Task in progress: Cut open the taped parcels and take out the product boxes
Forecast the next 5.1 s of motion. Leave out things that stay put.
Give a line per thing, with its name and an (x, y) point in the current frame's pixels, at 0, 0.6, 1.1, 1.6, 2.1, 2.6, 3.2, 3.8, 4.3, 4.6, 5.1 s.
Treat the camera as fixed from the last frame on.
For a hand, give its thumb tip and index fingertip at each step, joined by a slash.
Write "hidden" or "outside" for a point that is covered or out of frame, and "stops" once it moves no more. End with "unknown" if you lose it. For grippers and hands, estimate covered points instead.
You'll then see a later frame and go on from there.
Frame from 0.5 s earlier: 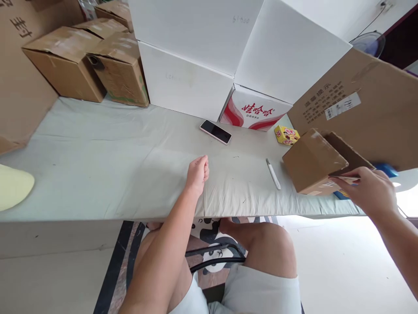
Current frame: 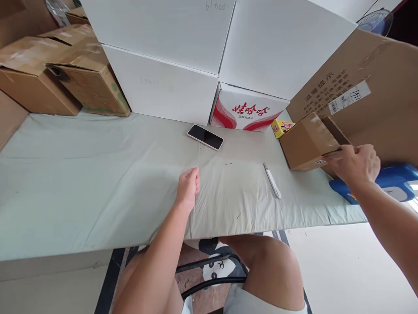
open plain cardboard box with barcode label: (313, 142) (292, 119) stops
taped cardboard parcel with green print: (91, 78) (91, 78) (91, 78) (91, 78) (91, 78) (91, 78) (91, 78) (92, 81) (89, 85) (78, 106) (180, 195)
left hand: (200, 168)/(194, 179) (196, 166)/(191, 178) (180, 170)/(174, 183) (169, 171)/(160, 185) (166, 172)/(156, 186) (167, 172)/(158, 185) (154, 174)/(143, 189) (128, 182)/(115, 198) (129, 180)/(115, 197) (109, 179)/(104, 197) (129, 194)/(142, 164)
right hand: (323, 155)/(334, 152) (274, 136)/(277, 124) (203, 148)/(206, 131) (204, 148)/(206, 129) (204, 148)/(208, 127) (205, 148)/(208, 128) (199, 147)/(200, 129) (85, 98)/(83, 78) (76, 98)/(85, 90) (96, 120)/(84, 104) (258, 205)/(258, 180)

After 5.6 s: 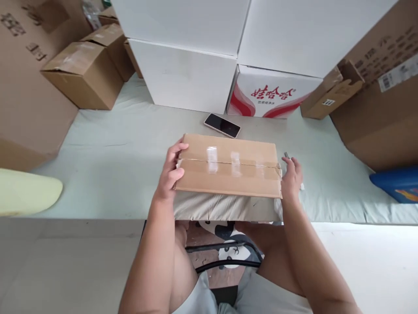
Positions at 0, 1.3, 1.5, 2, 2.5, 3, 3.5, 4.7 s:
taped cardboard parcel with green print: (229, 167) (288, 195) (282, 196) (280, 195) (285, 194) (286, 192) stops
white utility knife: (289, 162) (341, 221) (337, 231) (323, 237) (348, 231) (353, 231) (351, 231) (370, 224)
left hand: (182, 172)/(184, 148) (235, 194)/(223, 172) (234, 195)/(226, 172) (234, 194)/(225, 172) stops
right hand: (274, 170)/(280, 158) (361, 282)/(346, 253) (319, 217)/(313, 207) (284, 216)/(286, 218) (329, 220)/(334, 230) (316, 217)/(327, 224) (316, 216)/(325, 225) (356, 215)/(367, 227)

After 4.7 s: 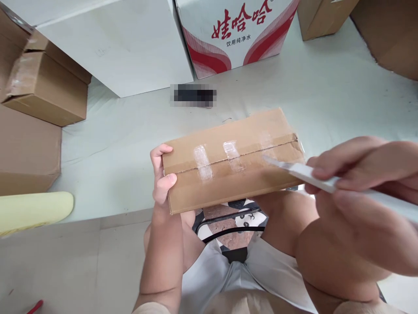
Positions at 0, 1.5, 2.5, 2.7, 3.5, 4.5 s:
taped cardboard parcel with green print: (230, 160) hidden (195, 158) (193, 155) (184, 176) (178, 181)
white utility knife: (343, 188) (377, 172) (268, 127) (262, 131) stops
right hand: (319, 179)/(335, 194) (358, 153)/(357, 181) (264, 144)/(257, 129) (260, 135)/(253, 125) (250, 188)/(245, 196) (280, 196)/(249, 196)

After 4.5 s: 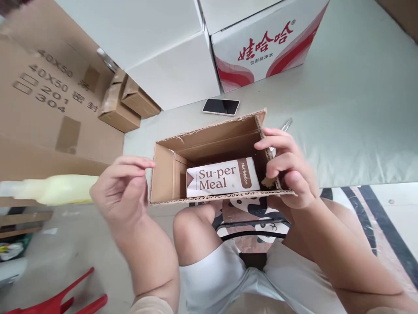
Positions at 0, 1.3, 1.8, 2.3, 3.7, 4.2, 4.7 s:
taped cardboard parcel with green print: (212, 160) (218, 143) (157, 130) stops
white Su-per Meal product box: (222, 177) (18, 66) (168, 252) (250, 185) (343, 89) (314, 62) (275, 40)
right hand: (286, 175)/(263, 181) (219, 158)/(243, 143) (211, 204)/(201, 177) (268, 155)/(269, 149) (376, 85)/(384, 84) (363, 61)/(378, 54) unknown

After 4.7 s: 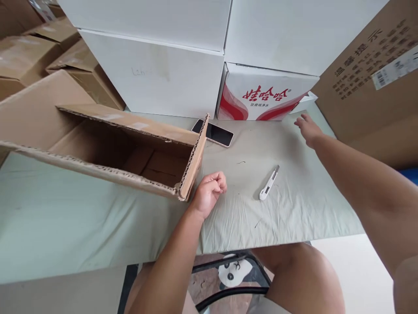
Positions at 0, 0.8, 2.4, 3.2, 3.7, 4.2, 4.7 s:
taped cardboard parcel with green print: (118, 144) (136, 156) (328, 90) (314, 106) stops
narrow taped cardboard parcel: (85, 74) (85, 74) (85, 74) (85, 74) (85, 80) (91, 114) (196, 184)
left hand: (221, 191)/(214, 188) (225, 223)/(216, 218) (233, 189)/(231, 190) (167, 208)/(172, 206) (117, 213)/(125, 212) (132, 190)/(129, 202) (141, 175)/(144, 158)

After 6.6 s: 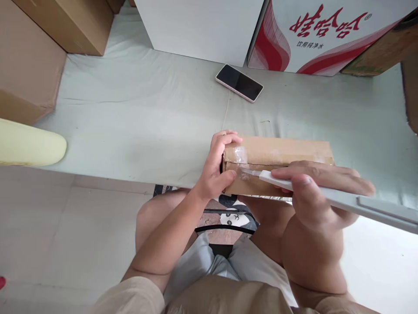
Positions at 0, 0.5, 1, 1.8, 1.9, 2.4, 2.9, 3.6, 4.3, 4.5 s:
white utility knife: (333, 197) (373, 216) outside hidden hidden hidden outside (373, 134) stops
narrow taped cardboard parcel: (278, 166) (294, 173) (305, 171) (303, 166) (304, 166) (303, 166) (306, 168) (296, 164) (334, 160) (331, 160)
left hand: (242, 178)/(242, 145) (242, 179)/(241, 144) (239, 174)/(229, 138) (236, 172)/(221, 137) (237, 172)/(222, 138) (237, 172)/(222, 139) (236, 176)/(220, 139) (226, 162)/(218, 143) (227, 128)/(219, 124) (231, 158)/(222, 137)
right hand: (288, 172)/(273, 182) (291, 171)/(275, 180) (362, 169)/(316, 176) (346, 167)/(316, 179) (337, 166)/(311, 179) (356, 172)/(321, 178) outside/(392, 158) (324, 141)/(319, 155) (376, 156)/(305, 170) (369, 175)/(311, 199)

